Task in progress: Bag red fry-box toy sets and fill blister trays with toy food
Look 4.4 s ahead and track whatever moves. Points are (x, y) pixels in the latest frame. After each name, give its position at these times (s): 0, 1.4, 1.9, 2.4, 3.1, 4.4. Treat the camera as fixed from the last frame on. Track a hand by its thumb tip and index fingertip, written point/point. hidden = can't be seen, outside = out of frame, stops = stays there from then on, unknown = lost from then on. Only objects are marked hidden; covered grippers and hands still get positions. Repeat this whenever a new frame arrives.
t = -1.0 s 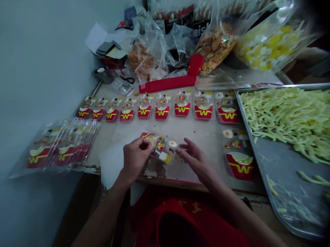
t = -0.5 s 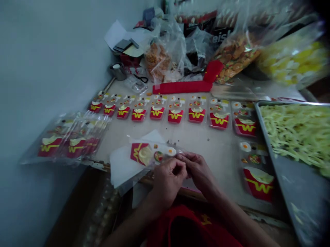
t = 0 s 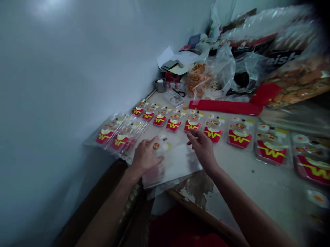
red fry-box toy set: (154, 148) (147, 144) stops
red fry-box toy set: (320, 209) (318, 220) (277, 208) (271, 186) (298, 170) (323, 180)
clear plastic bag: hidden (177, 160) (181, 157) (192, 167) (210, 183) (218, 188)
left hand: (162, 158)/(159, 137) (192, 147)/(183, 146) (202, 145)/(194, 147) unknown
right hand: (186, 138)/(183, 139) (293, 245)/(283, 240) (272, 225)/(261, 180) (264, 198)/(258, 163) (285, 180)/(297, 144) (301, 187)/(320, 147)

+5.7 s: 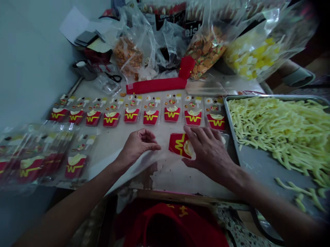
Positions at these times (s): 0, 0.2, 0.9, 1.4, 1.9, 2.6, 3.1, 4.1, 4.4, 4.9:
red fry-box toy set: (192, 146) (187, 155) (165, 160) (166, 158) (166, 162) (143, 166) (70, 153) (71, 160) stops
red fry-box toy set: (151, 111) (151, 111) (151, 111) (151, 111) (151, 111) (151, 111) (151, 111) (150, 121) (150, 126) (149, 124)
clear plastic bag: (137, 168) (131, 169) (138, 169) (159, 162) (166, 164) (143, 167) (70, 153) (71, 160) stops
left hand: (163, 148)/(155, 139) (159, 148)/(154, 138) (149, 152)/(153, 142) (150, 156)/(151, 155) (167, 171)/(169, 173) (148, 198)/(150, 166) (79, 160)/(65, 149) (125, 135)/(125, 135) (120, 134)/(122, 138) (119, 142)/(118, 145)
right hand: (186, 155)/(183, 128) (183, 166)/(174, 140) (161, 177)/(168, 146) (174, 177)/(181, 156) (176, 182)/(185, 157) (160, 174)/(164, 177) (125, 144)/(130, 140) (153, 136)/(148, 133) (157, 126)/(137, 129) (153, 126)/(131, 122)

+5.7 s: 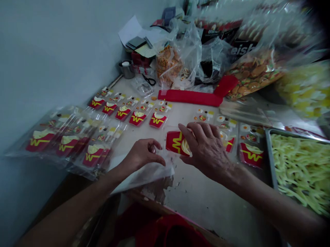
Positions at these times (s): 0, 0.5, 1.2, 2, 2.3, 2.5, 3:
red fry-box toy set: (188, 145) (189, 164) (181, 176) (184, 171) (184, 173) (182, 171) (170, 160)
clear plastic bag: (144, 175) (123, 186) (141, 176) (178, 177) (181, 178) (185, 176) (171, 164)
left hand: (166, 162)/(159, 151) (167, 162)/(166, 153) (175, 159)/(180, 165) (169, 167)/(171, 163) (175, 163)/(174, 163) (188, 176)/(188, 177) (193, 188)/(197, 190)
right hand: (184, 153)/(180, 127) (190, 179)/(174, 151) (171, 188)/(186, 161) (187, 193)/(201, 178) (190, 199)/(202, 177) (189, 197)/(201, 173) (195, 187)/(194, 194)

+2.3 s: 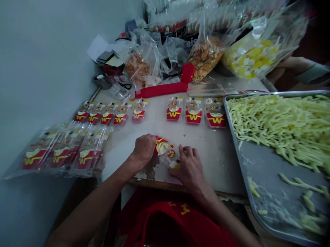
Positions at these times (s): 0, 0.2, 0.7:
red fry-box toy set: (167, 151) (163, 148) (148, 141)
clear plastic bag: (162, 153) (163, 149) (148, 143)
left hand: (154, 143)/(155, 144) (164, 148)/(166, 150) (168, 155)/(171, 155)
right hand: (173, 167)/(178, 147) (170, 165)/(175, 143) (167, 152)/(170, 159)

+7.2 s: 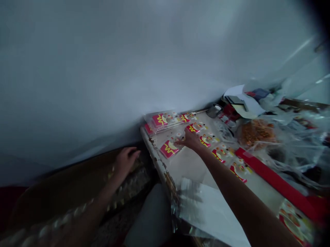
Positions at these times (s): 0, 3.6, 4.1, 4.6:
stack of clear plastic bags: (214, 211) (214, 211) (214, 211) (232, 223)
left hand: (140, 151)/(139, 149) (132, 153)/(133, 156) unknown
right hand: (177, 143)/(185, 134) (147, 237)/(148, 208) (165, 239)/(165, 219) outside

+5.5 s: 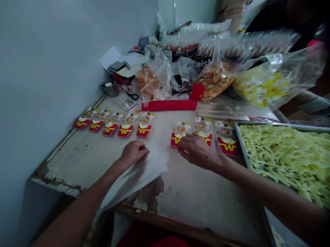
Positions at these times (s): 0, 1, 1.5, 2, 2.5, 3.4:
red fry-box toy set: (179, 135) (188, 188) (197, 183) (211, 166) (212, 161) (194, 168)
clear plastic bag: (137, 170) (137, 176) (137, 177) (137, 181) (155, 194) (141, 184)
left hand: (148, 151)/(145, 152) (158, 157)/(156, 151) (158, 160)/(155, 160) (165, 161)/(165, 164) (175, 167)/(167, 164) (167, 165)/(164, 156)
right hand: (182, 151)/(182, 154) (195, 203)/(179, 173) (203, 196)/(188, 164) (209, 179)/(205, 148) (211, 171)/(213, 140) (194, 178)/(187, 150)

